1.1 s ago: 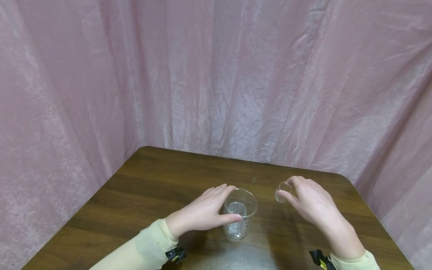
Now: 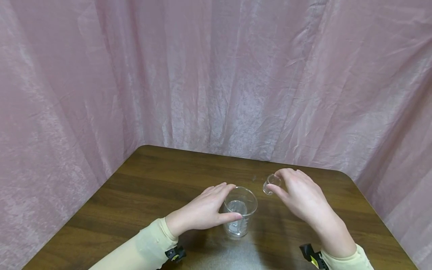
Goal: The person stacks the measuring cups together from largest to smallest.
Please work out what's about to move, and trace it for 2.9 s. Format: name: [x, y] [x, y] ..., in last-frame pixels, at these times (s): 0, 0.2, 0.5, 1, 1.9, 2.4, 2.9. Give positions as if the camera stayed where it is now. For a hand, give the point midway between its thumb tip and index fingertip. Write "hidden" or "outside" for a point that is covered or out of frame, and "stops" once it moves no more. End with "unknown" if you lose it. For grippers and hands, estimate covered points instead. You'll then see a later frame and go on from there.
small clear glass measuring cup: hidden [269, 184] [262, 183] [254, 185] [245, 194] [243, 197] [242, 198]

